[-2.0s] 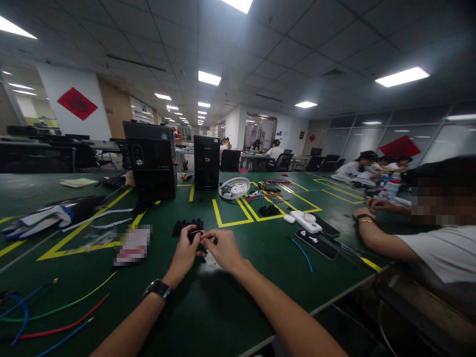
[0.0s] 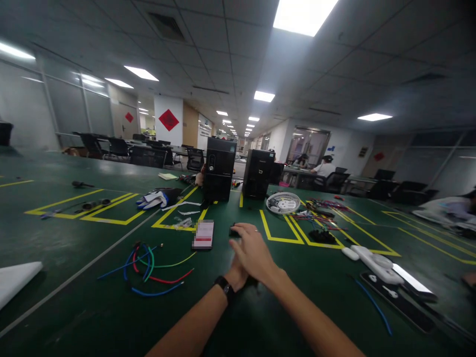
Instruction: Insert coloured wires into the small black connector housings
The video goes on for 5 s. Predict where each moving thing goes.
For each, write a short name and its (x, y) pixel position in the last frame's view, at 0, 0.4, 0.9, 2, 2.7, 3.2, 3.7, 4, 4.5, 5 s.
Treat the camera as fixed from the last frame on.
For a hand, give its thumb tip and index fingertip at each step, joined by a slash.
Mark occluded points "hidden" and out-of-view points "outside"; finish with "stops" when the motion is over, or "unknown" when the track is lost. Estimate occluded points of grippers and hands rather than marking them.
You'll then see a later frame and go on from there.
black connector housing: (234, 234) (269, 242) (261, 234) stops
black connector housing: hidden hidden hidden (262, 262) (257, 249) (253, 247) stops
blue wire: (376, 304) (376, 304) (376, 304) (376, 304) (284, 256) (269, 251) (267, 255) (266, 258) (267, 257) (263, 256)
right hand: (229, 245)/(228, 230) (270, 252)/(266, 237) (263, 239)/(261, 223) (264, 275)/(265, 250) (289, 260)/(287, 260) (266, 248)/(264, 249) (263, 253)/(261, 252) (263, 257)/(260, 254) (262, 258)/(258, 254) (260, 256)/(256, 261)

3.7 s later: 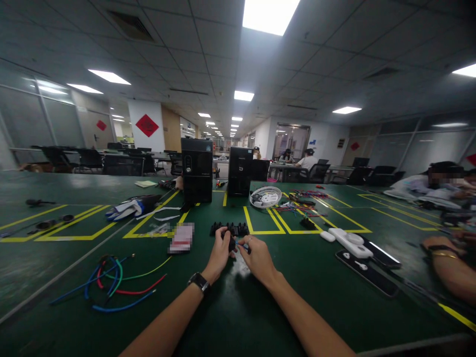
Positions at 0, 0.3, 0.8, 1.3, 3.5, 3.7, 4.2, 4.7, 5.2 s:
black connector housing: (230, 242) (231, 241) (229, 239) (228, 240) (235, 256) (250, 246) (256, 229) stops
left hand: (230, 231)/(230, 229) (238, 235)/(233, 231) (237, 236)/(232, 232) (225, 227)/(228, 228) (224, 234)/(233, 237) (240, 242)/(238, 237) (252, 257)/(254, 245) (255, 262)/(259, 248) (265, 277)/(267, 270)
right hand: (240, 246)/(238, 246) (241, 250)/(238, 248) (239, 251)/(235, 248) (236, 249)/(234, 255) (231, 265)/(226, 242) (251, 254)/(247, 235) (257, 234)/(252, 220) (255, 233)/(250, 219) (180, 240)/(182, 233)

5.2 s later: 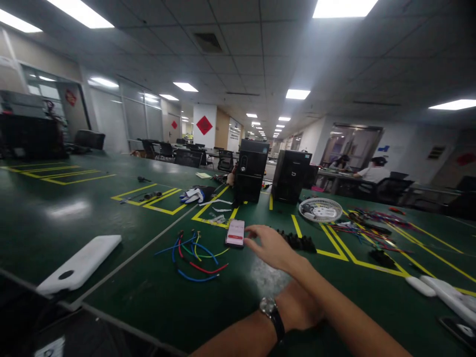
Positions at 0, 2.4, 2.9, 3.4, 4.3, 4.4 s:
black connector housing: hidden (397, 259) (356, 237) (287, 265) (283, 260) (284, 263)
blue wire: hidden hidden hidden (383, 303) (310, 253) (305, 263)
left hand: (331, 311)/(333, 303) (302, 263)/(302, 261) (304, 249)/(299, 241) (288, 248)/(293, 253) (279, 240)/(289, 249) (277, 239)/(287, 248)
right hand: (247, 240)/(245, 232) (395, 248)/(398, 242) (343, 234)/(345, 229) (384, 302)/(380, 295) (310, 251)/(305, 248) (298, 255)/(292, 251)

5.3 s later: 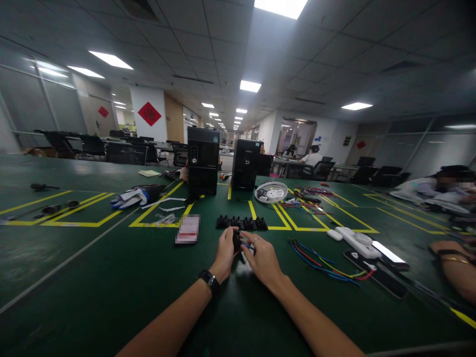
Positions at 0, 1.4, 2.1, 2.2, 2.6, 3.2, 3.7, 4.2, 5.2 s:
black connector housing: (237, 241) (225, 232) (241, 250) (237, 273) (266, 233) (272, 225) (277, 222) (286, 223) (306, 224)
black connector housing: (222, 222) (222, 222) (222, 222) (222, 222) (222, 222) (228, 223) (235, 223) (260, 224) (245, 247)
black connector housing: (235, 222) (235, 222) (235, 222) (235, 222) (235, 222) (240, 223) (246, 224) (271, 223) (271, 223)
red wire: (324, 266) (324, 266) (324, 266) (324, 266) (324, 266) (324, 266) (324, 266) (324, 266) (311, 252)
blue wire: (248, 247) (236, 246) (93, 275) stops
left hand: (233, 227)/(238, 229) (215, 223)/(216, 218) (237, 230)/(242, 234) (233, 229)/(240, 231) (245, 234)/(249, 236) (241, 233)/(245, 221) (241, 226)/(238, 216) (262, 229)/(263, 217) (259, 257)/(252, 237)
right hand: (244, 247)/(239, 234) (242, 250)/(241, 252) (157, 228)/(164, 219) (205, 235)/(205, 220) (268, 243)/(264, 225) (275, 229)/(269, 219) (282, 228)/(274, 218) unknown

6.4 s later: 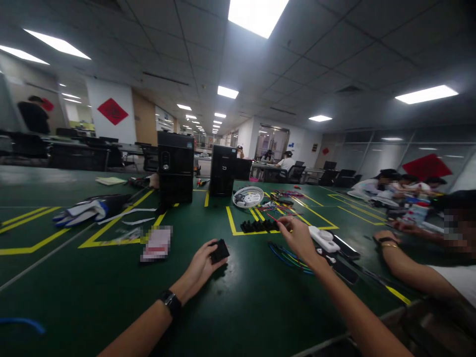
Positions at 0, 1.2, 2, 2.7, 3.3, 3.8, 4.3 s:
black connector housing: (219, 251) (208, 243) (203, 240) (209, 242) (186, 232) (229, 259) (210, 251)
red wire: (278, 222) (246, 262) (240, 273) (250, 258) (248, 273) (158, 286) outside
left hand: (218, 247)/(217, 240) (207, 238)/(206, 235) (212, 240)/(204, 228) (205, 226)/(208, 227) (181, 225)/(177, 218) (228, 243)/(232, 245) (196, 233)/(204, 234)
right hand: (277, 225)/(275, 226) (227, 256)/(222, 255) (219, 267)/(215, 266) (220, 251)/(221, 261) (217, 259)/(218, 269) (63, 250)/(63, 255) (200, 246)/(192, 231)

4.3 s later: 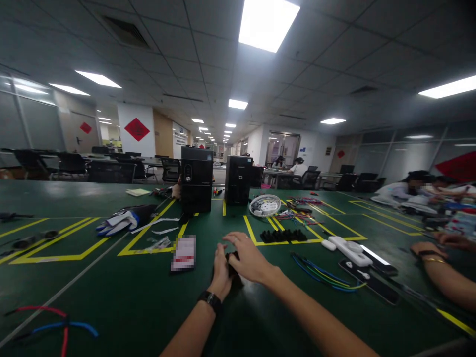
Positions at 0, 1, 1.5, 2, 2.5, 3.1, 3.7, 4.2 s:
black connector housing: (233, 262) (220, 241) stops
black connector housing: (266, 236) (265, 239) (240, 259) (241, 263) (232, 253) (232, 252) (234, 249) (235, 249)
blue wire: hidden (322, 276) (322, 276) (303, 265) (271, 265) (264, 275) (270, 280) (272, 285)
left hand: (220, 243)/(226, 244) (253, 259)/(252, 250) (234, 247)/(241, 248) (240, 251)/(243, 248) (224, 245)/(229, 242) (225, 243)/(229, 241) (245, 253)/(237, 237) (247, 253)/(238, 237)
right hand: (227, 257)/(218, 242) (256, 249)/(256, 240) (243, 276)/(240, 257) (305, 273)/(306, 272) (260, 261)/(257, 258) (253, 271)/(248, 268) (256, 276)/(252, 273) (255, 280)/(252, 278)

